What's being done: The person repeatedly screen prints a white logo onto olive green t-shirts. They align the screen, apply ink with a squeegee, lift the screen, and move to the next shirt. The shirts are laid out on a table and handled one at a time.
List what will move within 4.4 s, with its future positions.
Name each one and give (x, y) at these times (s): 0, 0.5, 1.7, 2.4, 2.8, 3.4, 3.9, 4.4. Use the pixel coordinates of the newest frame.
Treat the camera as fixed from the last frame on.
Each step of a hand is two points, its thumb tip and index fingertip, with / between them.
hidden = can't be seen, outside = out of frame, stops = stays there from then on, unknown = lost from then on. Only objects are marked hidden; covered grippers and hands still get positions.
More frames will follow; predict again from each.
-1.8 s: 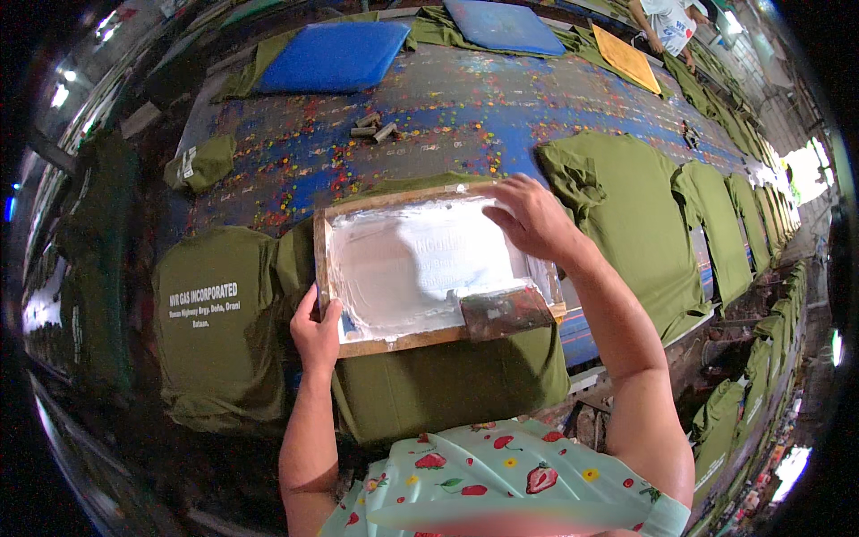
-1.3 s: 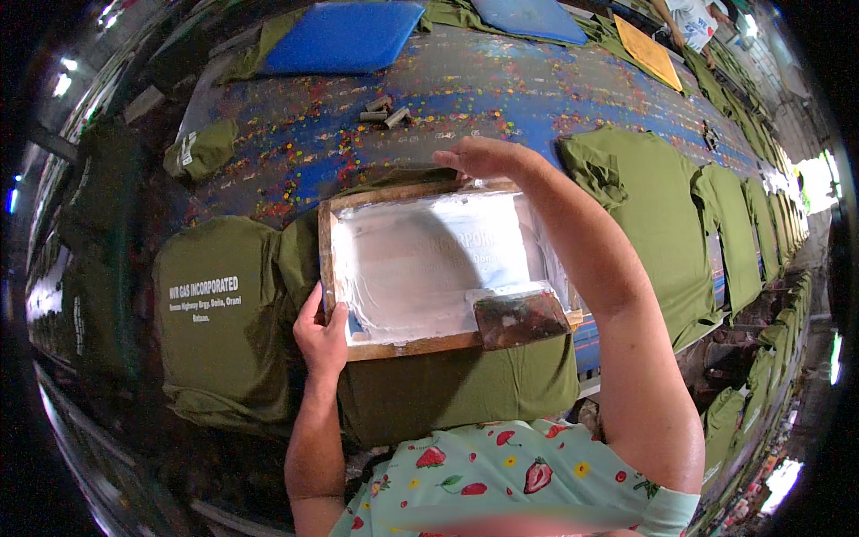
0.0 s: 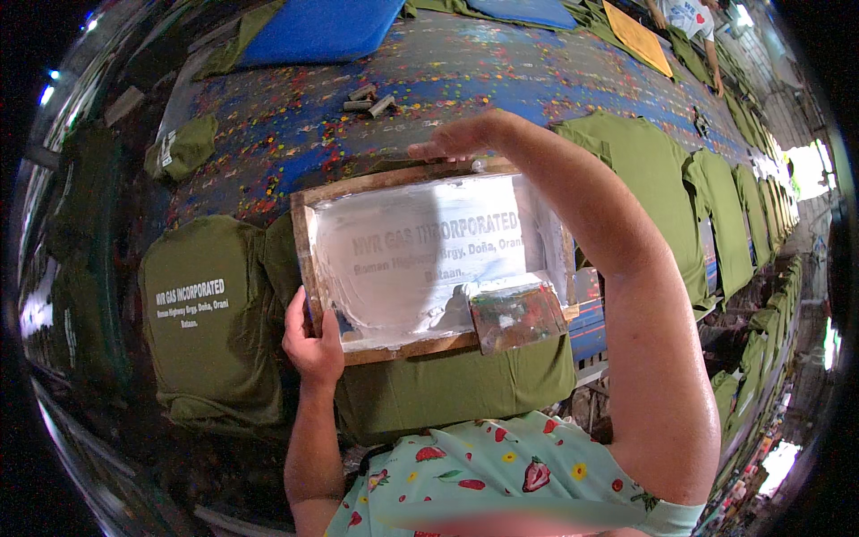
wooden screen printing frame: (432, 258) (433, 259) (588, 419) (594, 357) (586, 328) (301, 247) (385, 279) (555, 326)
paint-stained squeegee: (517, 315) (519, 321) (588, 471) (610, 398) (645, 379) (468, 240) (596, 251) (699, 274)
olive green t-shirt: (647, 199) (647, 199) (647, 199) (647, 199) (647, 199) (647, 199) (647, 199) (638, 237)
left hand: (326, 309)/(302, 285) (325, 315)/(298, 293) (507, 429)/(511, 388) (510, 384)/(489, 343) (499, 402)/(472, 370) (297, 419)/(276, 406) (413, 457)/(378, 432) (579, 467)/(531, 464)
right hand: (406, 153)/(437, 159) (530, 93)/(520, 69) (654, 479)/(643, 453) (686, 369)/(665, 349) (712, 323)/(691, 303) (666, 336)/(668, 322) (696, 259)/(698, 254) (684, 243)/(679, 242)

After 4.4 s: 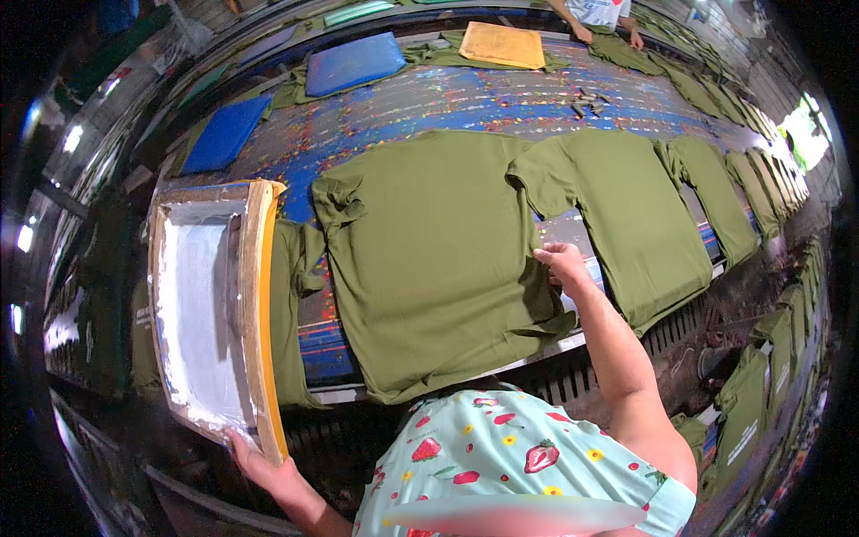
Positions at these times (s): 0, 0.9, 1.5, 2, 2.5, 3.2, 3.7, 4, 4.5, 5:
wooden screen printing frame: (215, 315) (205, 328) (221, 323) (215, 317) (209, 313) (222, 324) (215, 343) (218, 329) (225, 294) (351, 245)
paint-stained squeegee: (235, 268) (221, 284) (238, 274) (236, 271) (237, 277) (242, 278) (240, 296) (246, 293) (264, 262) (427, 258)
olive green t-shirt: (436, 258) (441, 249) (446, 272) (440, 272) (448, 274) stops
left hand: (241, 433)/(227, 420) (259, 439)/(234, 432) (232, 436)/(232, 424) (218, 425)/(217, 413) (209, 421)/(212, 415) (245, 440)/(227, 429) (254, 461)/(234, 454) (235, 449)/(224, 441) (211, 404)/(209, 395) (272, 346)/(263, 333)
right hand: (535, 252)/(538, 252) (526, 272)/(518, 255) (541, 299)/(537, 285) (408, 281)/(401, 254) (346, 286)/(327, 267) (489, 206)/(489, 187) (425, 223)/(419, 197) (366, 247)/(356, 218) (389, 374)/(367, 351) (550, 262)/(522, 246)

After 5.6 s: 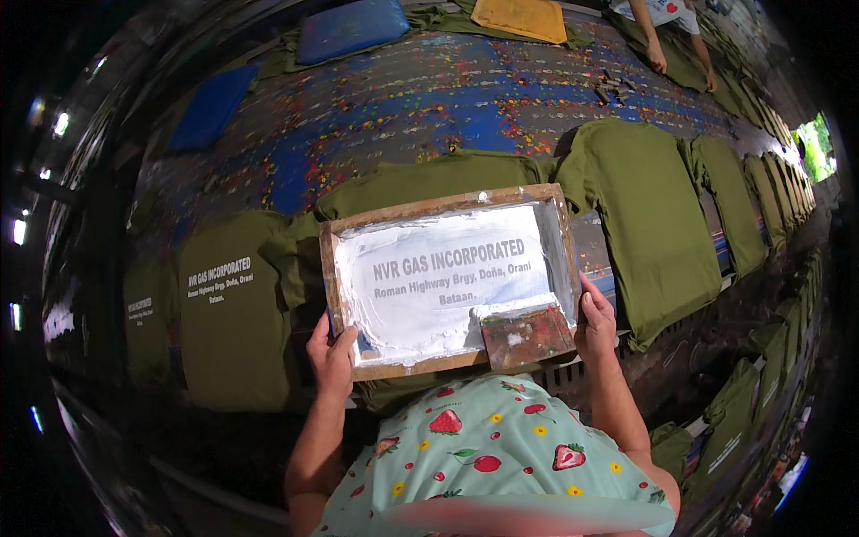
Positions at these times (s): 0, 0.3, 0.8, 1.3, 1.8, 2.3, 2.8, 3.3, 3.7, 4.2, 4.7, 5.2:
wooden screen printing frame: (451, 279) (445, 262) (444, 254) stops
paint-stained squeegee: (526, 336) (518, 314) (519, 296) stops
left hand: (353, 327)/(342, 302) (348, 312)/(334, 286) (352, 305)/(336, 284) (353, 303)/(337, 282) (352, 304)/(338, 281) (356, 303)/(339, 282) (354, 303)/(339, 282) (352, 303)/(339, 282) (356, 303)/(339, 284) (352, 303)/(339, 282) (355, 300)/(341, 279) (359, 294)/(343, 274)
right hand: (583, 293)/(575, 272) (574, 277)/(567, 255) (572, 261)/(565, 241) (570, 263)/(563, 243) (569, 264)/(563, 243) (572, 261)/(566, 240) (569, 262)/(565, 243) (568, 263)/(562, 242) (570, 261)/(564, 240) (569, 263)/(562, 242) (550, 297)/(540, 270) (446, 280)/(435, 243)

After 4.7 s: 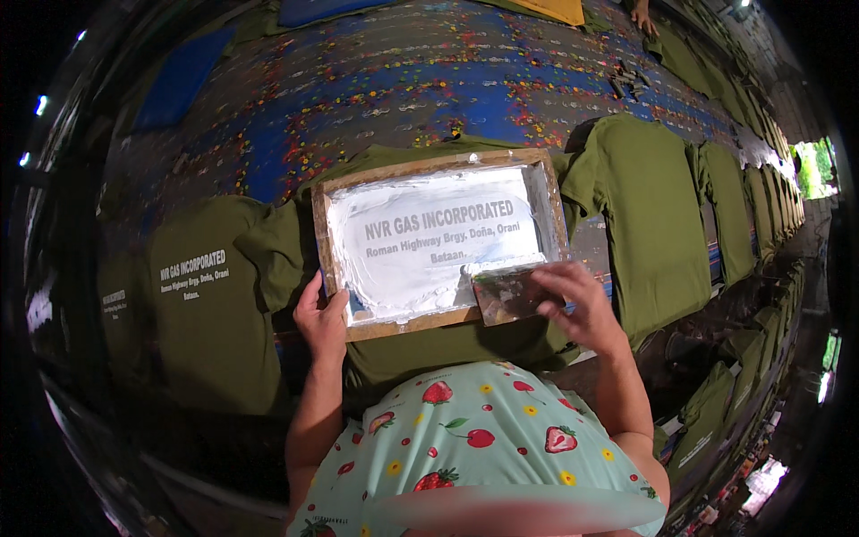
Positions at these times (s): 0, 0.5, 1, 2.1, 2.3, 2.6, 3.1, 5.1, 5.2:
paint-stained squeegee: (515, 294) (515, 294) (515, 294) (505, 279) (468, 257) (392, 205) (411, 294) (509, 202) (502, 200)
left hand: (343, 291)/(326, 267) (347, 284)/(329, 261) (351, 284)/(334, 259) (344, 281)/(326, 260) (345, 278)/(327, 259) (340, 274)/(326, 257) (342, 278)/(329, 262) (328, 280)/(320, 264) (328, 279)/(322, 264)
right hand: (549, 301)/(542, 273) (442, 276)/(432, 235) (444, 242)/(428, 211) (530, 285)/(514, 273) (487, 255)/(470, 248) (412, 204)/(398, 200) (442, 301)/(416, 284) (514, 226)/(514, 205) (506, 221)/(506, 202)

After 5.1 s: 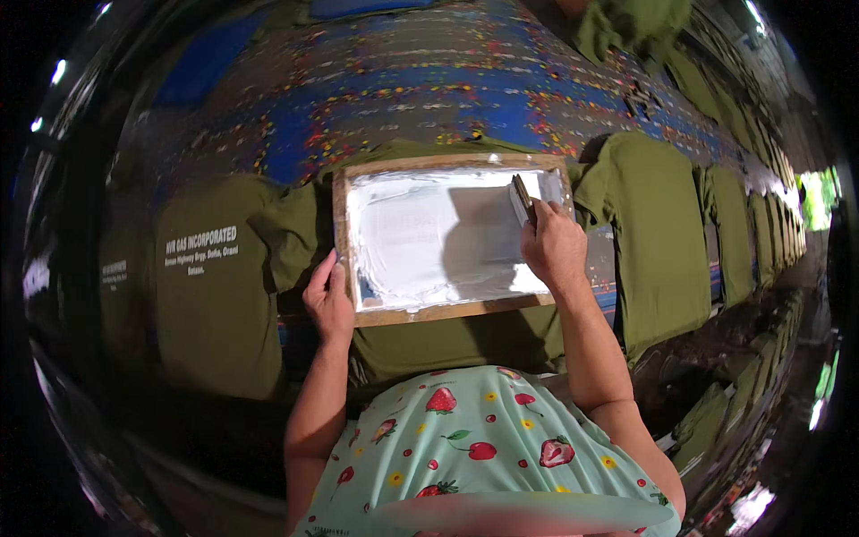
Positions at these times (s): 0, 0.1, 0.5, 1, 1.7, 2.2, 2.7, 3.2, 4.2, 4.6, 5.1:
paint-stained squeegee: (523, 204) (517, 201) (389, 223) (413, 247) (437, 247) (523, 247) (517, 289) (530, 288) (527, 285) (529, 291) (531, 295)
left hand: (338, 266)/(331, 250) (339, 266)/(334, 250) (346, 263)/(343, 249) (346, 263)/(342, 249) (336, 270)/(331, 253) (323, 270)/(320, 256) (345, 269)/(331, 246) (351, 273)/(334, 250) (350, 279)/(334, 257) stops
right hand: (528, 227)/(528, 207) (520, 221)/(521, 203) (417, 241)/(407, 221) (445, 242)/(423, 240) (448, 225)/(441, 232) (549, 252)/(530, 246) (529, 312)/(520, 286) (490, 133)/(479, 116) (448, 136)/(445, 138) (450, 117)/(450, 126) (620, 217)/(631, 195)

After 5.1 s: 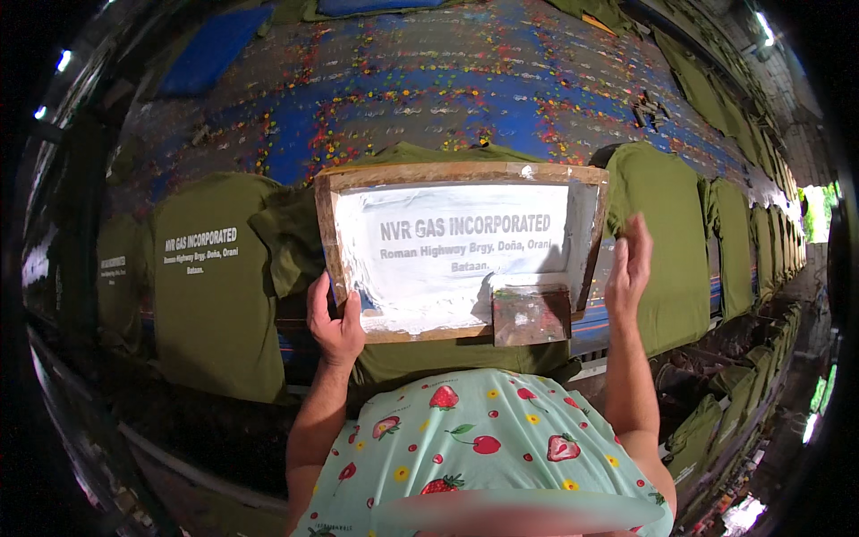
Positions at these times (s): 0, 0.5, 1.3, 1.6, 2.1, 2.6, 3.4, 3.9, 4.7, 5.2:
wooden screen printing frame: (460, 251) (515, 280) (578, 387) (586, 367) (651, 325) (665, 323) (672, 330) (676, 334) (567, 186) (589, 182)
paint-stained squeegee: (532, 315) (578, 345) (578, 452) (593, 431) (661, 384) (707, 373) (716, 384) (710, 389) (746, 286) (771, 234)
left hand: (348, 294)/(327, 272) (404, 314)/(397, 286) (508, 394)/(501, 335) (514, 381)/(500, 327) (594, 353)/(575, 336) (604, 381)/(589, 353) (607, 386)/(591, 354) (611, 384)/(593, 353) (486, 350)/(447, 308) (603, 444)/(530, 392)
right hand: (624, 238)/(636, 215) (652, 308)/(628, 290) (638, 462)/(630, 440) (652, 433)/(645, 412) (714, 365)/(704, 346) (717, 349)/(738, 325) (686, 366)/(702, 353) (647, 359)/(670, 315) (724, 343)/(731, 324) (716, 310)/(715, 293)

